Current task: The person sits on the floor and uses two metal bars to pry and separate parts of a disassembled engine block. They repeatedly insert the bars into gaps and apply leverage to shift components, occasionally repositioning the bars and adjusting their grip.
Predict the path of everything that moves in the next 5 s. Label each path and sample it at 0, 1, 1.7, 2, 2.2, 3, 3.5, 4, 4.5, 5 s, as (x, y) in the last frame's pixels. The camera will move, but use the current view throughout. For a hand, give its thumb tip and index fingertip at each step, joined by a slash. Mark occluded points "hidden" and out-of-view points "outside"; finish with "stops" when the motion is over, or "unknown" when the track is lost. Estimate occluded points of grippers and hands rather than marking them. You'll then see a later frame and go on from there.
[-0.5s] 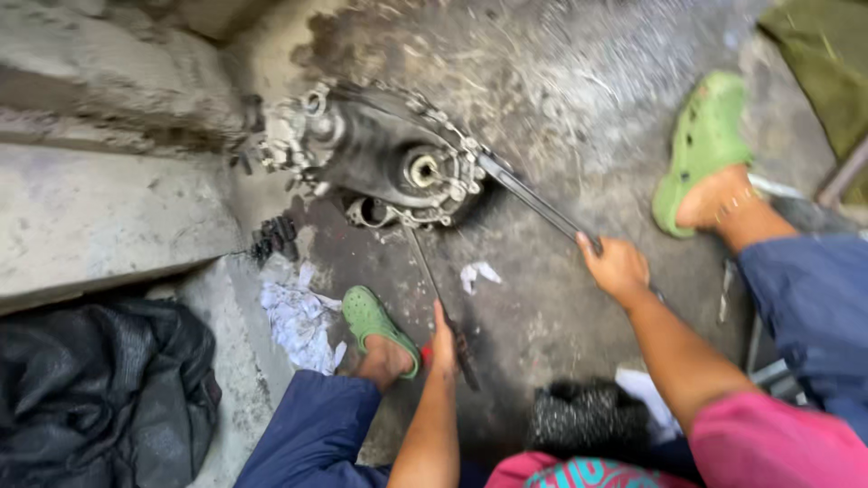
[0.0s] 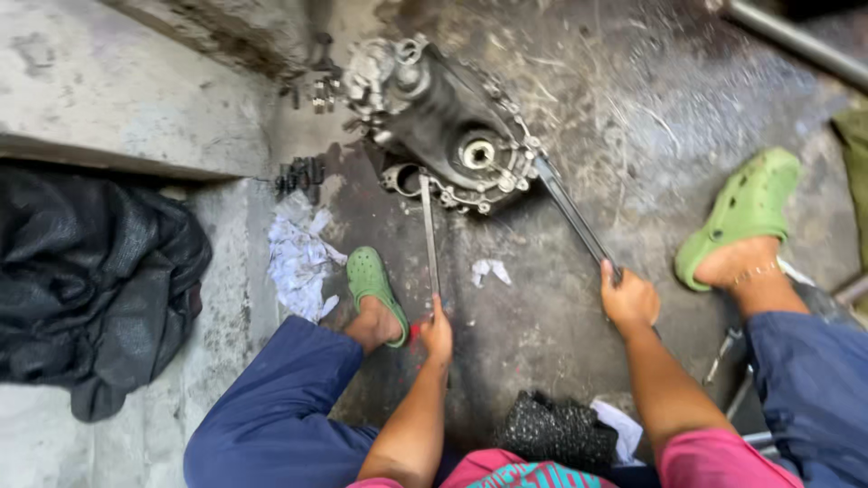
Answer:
thin flat metal pry bar: (434, 275) (406, 248) (408, 249) (413, 246) (419, 241) (421, 243) (421, 244) (428, 239) (437, 232) (427, 239)
thick grooved metal pry bar: (597, 252) (624, 239) (620, 235) (632, 233) (640, 243) (631, 243) (626, 249) (610, 248) (623, 261) (607, 253)
grey metal gearbox casing: (441, 125) (463, 129) (463, 129) (474, 124) (479, 126) (472, 131) (468, 134) (451, 136) (460, 147) (446, 137)
left hand: (434, 282)/(445, 313) (405, 261)/(419, 293) (406, 263)/(422, 294) (409, 262)/(421, 292) (415, 255)/(433, 276) (417, 249)/(440, 277) (415, 242)/(433, 266) (423, 234)/(446, 265) (430, 220)/(464, 249) (421, 219)/(455, 245)
right hand: (603, 265)/(618, 279) (635, 256)/(651, 266) (634, 257)/(651, 269) (640, 255)/(656, 269) (642, 257)/(656, 268) (639, 264)/(654, 275) (636, 271)/(650, 290) (618, 263)/(633, 277) (628, 270)/(642, 290) (615, 265)/(631, 281)

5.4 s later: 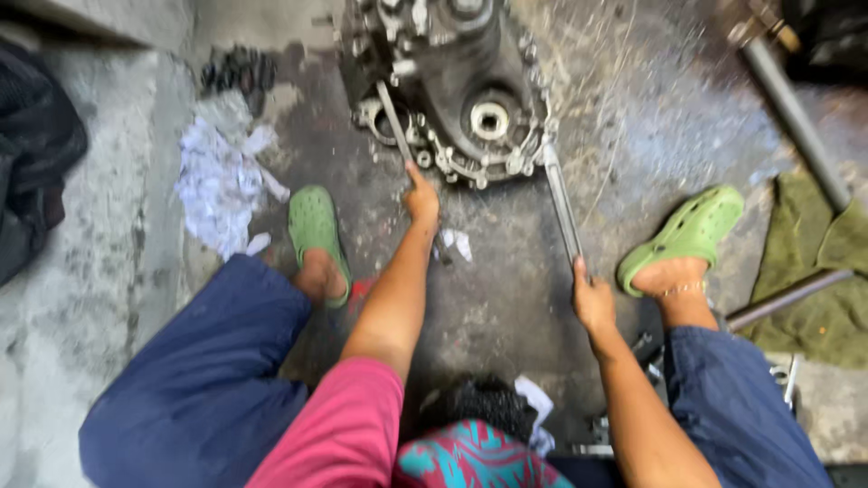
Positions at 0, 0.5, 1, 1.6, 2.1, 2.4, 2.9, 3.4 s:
thin flat metal pry bar: (412, 168) (407, 171) (406, 170) (402, 167) (405, 164) (390, 172) stops
thick grooved metal pry bar: (572, 244) (538, 237) (517, 205) (702, 261) (763, 241) (678, 255) (574, 239) (577, 225)
grey metal gearbox casing: (458, 79) (460, 70) (460, 59) (483, 58) (483, 58) (483, 58) (483, 58) (474, 50)
left hand: (406, 146)/(437, 186) (399, 144)/(420, 186) (397, 140)/(418, 180) (401, 136)/(419, 173) (409, 124)/(421, 161) (392, 148)/(406, 179) (385, 158)/(396, 188) (388, 159)/(404, 190)
right hand: (575, 262)/(574, 291) (538, 250)/(527, 286) (510, 228)/(489, 257) (696, 256)/(709, 296) (748, 241)/(783, 270) (681, 260)/(698, 281) (585, 244)/(587, 262) (586, 233)/(591, 243)

